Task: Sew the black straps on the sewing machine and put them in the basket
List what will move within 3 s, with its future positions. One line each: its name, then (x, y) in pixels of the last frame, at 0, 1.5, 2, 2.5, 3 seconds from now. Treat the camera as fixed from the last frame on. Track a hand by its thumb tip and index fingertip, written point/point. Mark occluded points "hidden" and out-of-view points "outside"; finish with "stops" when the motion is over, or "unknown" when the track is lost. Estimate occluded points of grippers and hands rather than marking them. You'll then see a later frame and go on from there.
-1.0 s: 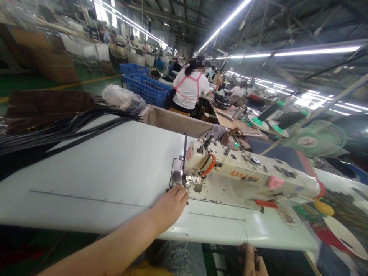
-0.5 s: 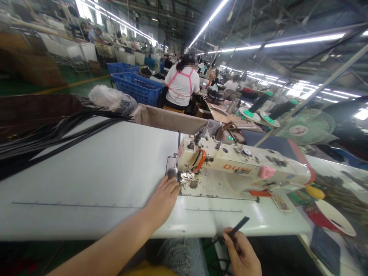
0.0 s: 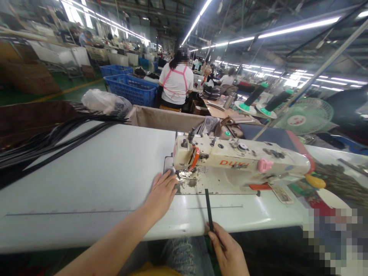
black strap: (176, 140) hidden hidden (161, 144) (137, 152)
black strap: (210, 219) (179, 190) (178, 189) (179, 187) (179, 182)
small metal thread snips: hidden (184, 204) (183, 201) (185, 193) hidden
right hand: (211, 234)/(207, 225) (182, 204)/(180, 193) (182, 203)/(180, 191) (186, 199)/(182, 194) (163, 184)/(158, 196)

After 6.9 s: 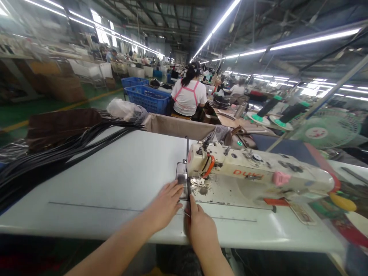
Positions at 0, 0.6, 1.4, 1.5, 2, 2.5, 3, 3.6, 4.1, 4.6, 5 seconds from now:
black strap: (188, 178) (190, 188) (188, 156) (188, 152) (188, 147) (189, 143) (184, 146) (177, 149) (172, 154) (168, 163) (173, 167)
small metal thread snips: hidden (205, 212) (205, 215) (205, 216) (205, 215) (205, 215) (207, 218) stops
left hand: (179, 201)/(185, 190) (192, 211)/(191, 191) (188, 205)/(191, 191) (188, 204)/(190, 191) (187, 197)/(189, 187) (184, 193)/(189, 184) (188, 173)/(194, 170) (182, 176)/(184, 177) (180, 180)/(182, 181) (181, 191)/(185, 187) (185, 198)/(187, 189)
right hand: (191, 212)/(191, 196) (197, 207)/(194, 206) (198, 209)/(194, 211) (198, 209)/(194, 211) (198, 210)/(194, 211) (198, 210)/(194, 212) (199, 211)/(195, 213) (199, 212)/(195, 214) (200, 213)/(196, 213) stops

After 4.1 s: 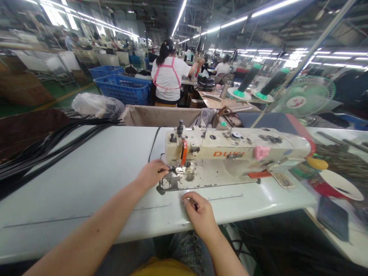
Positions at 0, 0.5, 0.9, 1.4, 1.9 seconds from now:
black strap: (153, 146) (150, 155) (156, 159) (152, 173) (142, 182)
left hand: (166, 170)/(169, 171) (168, 181)/(171, 176) (172, 187)/(174, 178) (173, 204)/(174, 193) (180, 202)/(177, 189)
right hand: (186, 199)/(182, 201) (186, 200)/(182, 201) (187, 201)/(183, 203) (228, 216)/(218, 221) (282, 262)/(275, 262)

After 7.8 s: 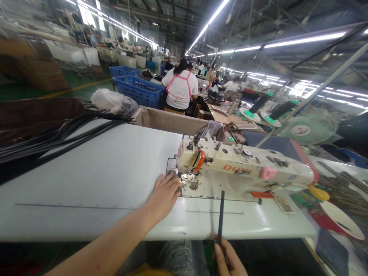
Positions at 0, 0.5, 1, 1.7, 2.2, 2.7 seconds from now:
black strap: (182, 141) hidden hidden hidden hidden (161, 145)
black strap: hidden (186, 217) (181, 205) (181, 202) (181, 199) (182, 188)
small metal thread snips: hidden hidden (189, 222) (187, 221) (187, 217) (184, 202)
left hand: (176, 190)/(181, 188) (174, 166)/(178, 160) (179, 163)/(179, 154) (178, 162)/(182, 157) unknown

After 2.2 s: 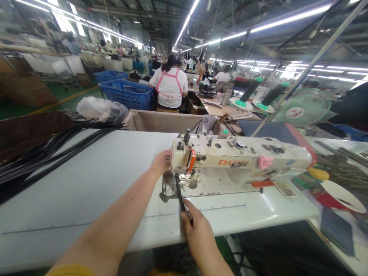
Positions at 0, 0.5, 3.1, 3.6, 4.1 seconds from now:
black strap: (181, 199) (179, 189) hidden hidden (176, 168)
small metal thread snips: (189, 217) (183, 203) hidden hidden hidden
right hand: (186, 213)/(182, 199) (179, 205)/(176, 203) unknown

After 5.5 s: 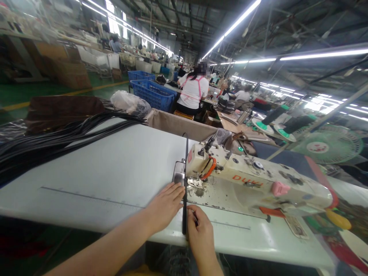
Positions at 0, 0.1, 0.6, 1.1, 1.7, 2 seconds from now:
black strap: (185, 188) (185, 185) (185, 170) (187, 153) (189, 147) (190, 144)
left hand: (183, 203)/(186, 191) (180, 202)/(186, 193) (181, 202)/(186, 191) (182, 197)/(186, 188) (181, 191)/(186, 184) (181, 178)/(187, 174)

